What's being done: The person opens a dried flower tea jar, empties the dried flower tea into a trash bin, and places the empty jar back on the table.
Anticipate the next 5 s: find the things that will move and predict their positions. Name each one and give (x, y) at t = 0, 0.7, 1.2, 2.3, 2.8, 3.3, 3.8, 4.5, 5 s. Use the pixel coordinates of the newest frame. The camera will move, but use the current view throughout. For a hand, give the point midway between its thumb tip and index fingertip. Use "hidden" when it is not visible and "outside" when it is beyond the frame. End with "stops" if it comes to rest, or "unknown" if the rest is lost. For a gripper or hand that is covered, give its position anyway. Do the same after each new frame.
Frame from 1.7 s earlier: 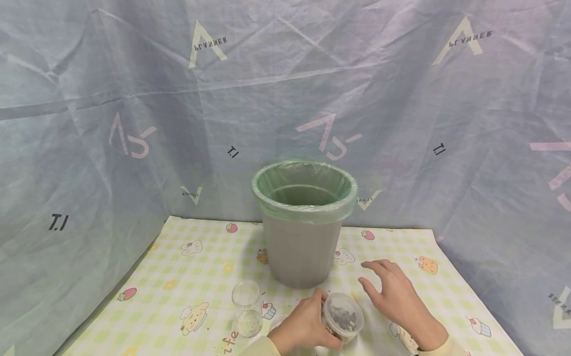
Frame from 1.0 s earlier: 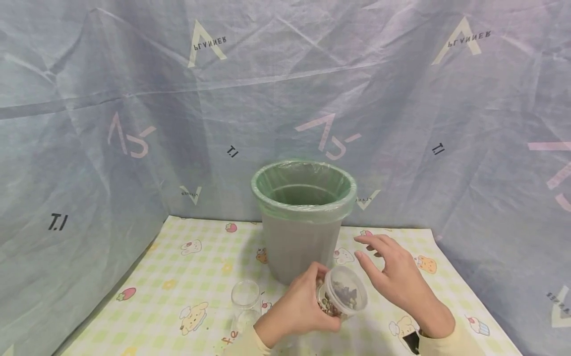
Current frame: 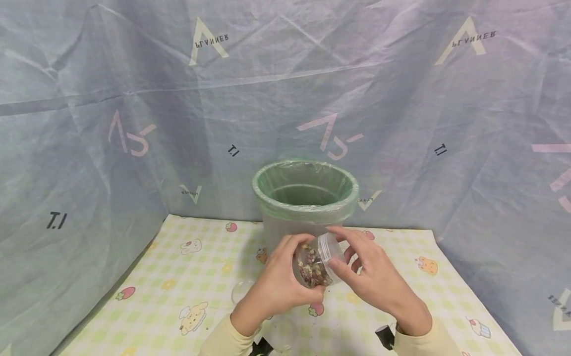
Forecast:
translucent round jar lid: (332, 257) (329, 258) (327, 257) (324, 263) stops
left hand: (319, 263) (321, 268) (318, 268) (317, 273) stops
right hand: (329, 245) (323, 253) (320, 253) (318, 260) (319, 265) (323, 273) (326, 275) (324, 255) (325, 249)

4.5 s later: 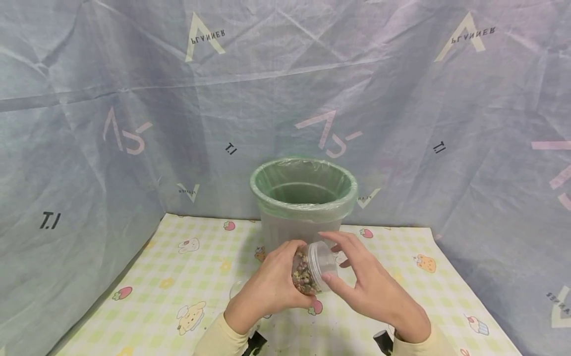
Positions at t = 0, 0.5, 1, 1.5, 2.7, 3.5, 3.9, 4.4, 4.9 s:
translucent round jar lid: (323, 266) (323, 265) (322, 267) (322, 267) (327, 269) (335, 264) (350, 270) (364, 286) (374, 308)
left hand: (316, 276) (316, 275) (316, 276) (313, 276) (309, 275) (305, 269) stops
right hand: (323, 255) (323, 249) (322, 257) (320, 258) (326, 270) (334, 265) (349, 270) (361, 283) (373, 303)

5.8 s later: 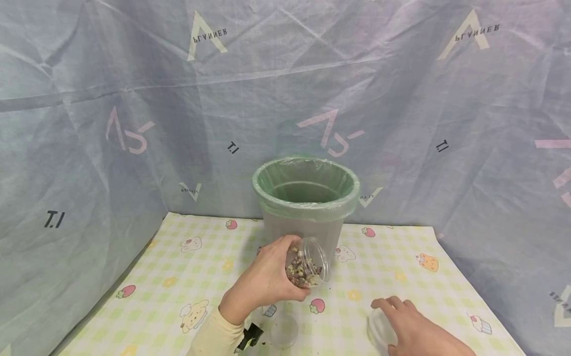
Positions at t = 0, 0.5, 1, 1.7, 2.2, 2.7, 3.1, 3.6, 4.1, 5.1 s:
clear plastic tea jar: (308, 262) (308, 263) (308, 262) (308, 263) (307, 263) (307, 262) (306, 262) (304, 261) (299, 257) (275, 243)
dried flower tea: (303, 269) (304, 270) (303, 269) (302, 270) (302, 270) (302, 269) (301, 269) (299, 268) (295, 266) (273, 250)
left hand: (306, 266) (306, 267) (306, 266) (305, 267) (305, 266) (305, 267) (305, 266) (303, 265) (298, 261) (279, 246)
right hand: (383, 330) (381, 335) (378, 338) (374, 338) (378, 329) (374, 300) (368, 283) (363, 249) (356, 220) (329, 208)

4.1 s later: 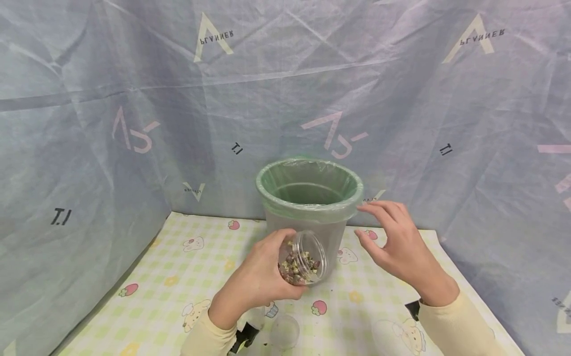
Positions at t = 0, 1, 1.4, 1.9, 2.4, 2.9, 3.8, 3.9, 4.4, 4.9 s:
clear plastic tea jar: (302, 258) (279, 243) (272, 238) (268, 236) (265, 226) (264, 205) (271, 160) (273, 157) (280, 143) (286, 132)
dried flower tea: (299, 267) (277, 250) (270, 245) (266, 243) (263, 234) (264, 213) (268, 167) (269, 164) (275, 150) (281, 140)
left hand: (301, 262) (282, 246) (276, 242) (272, 239) (269, 232) (269, 207) (271, 163) (272, 159) (278, 148) (283, 137)
right hand: (360, 222) (333, 209) stops

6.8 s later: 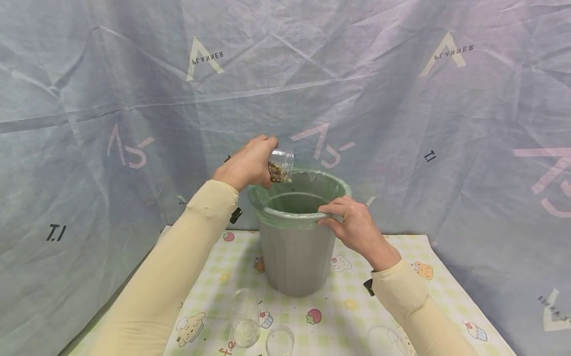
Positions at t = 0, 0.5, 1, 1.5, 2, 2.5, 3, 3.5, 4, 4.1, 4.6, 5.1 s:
clear plastic tea jar: (277, 165) (279, 165) (281, 165) (282, 165) (285, 165) (289, 168) (290, 169) (290, 174) (292, 179) (291, 180) (292, 180) (290, 174)
dried flower tea: (277, 173) (275, 171) (275, 173) (276, 172) (280, 177) (289, 195) hidden hidden hidden hidden hidden hidden
left hand: (276, 166) (276, 164) (275, 161) (279, 164) (281, 164) (287, 165) (289, 168) (290, 170) (296, 177) (297, 178) (297, 179) (289, 172)

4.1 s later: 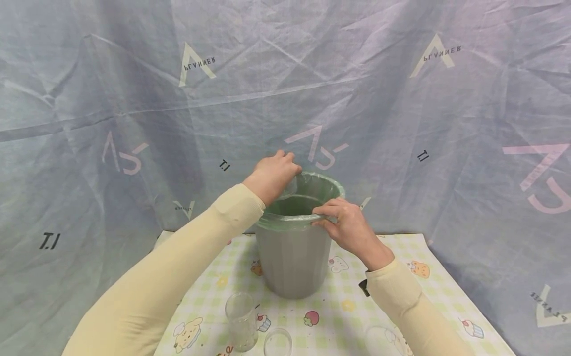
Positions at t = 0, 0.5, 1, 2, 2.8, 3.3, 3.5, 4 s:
clear plastic tea jar: (285, 183) (286, 183) (284, 177) (281, 164) (270, 162) (267, 187) (264, 197) (263, 208)
left hand: (291, 181) (291, 182) (283, 175) (280, 170) (272, 162) (268, 187) (268, 195) (267, 209)

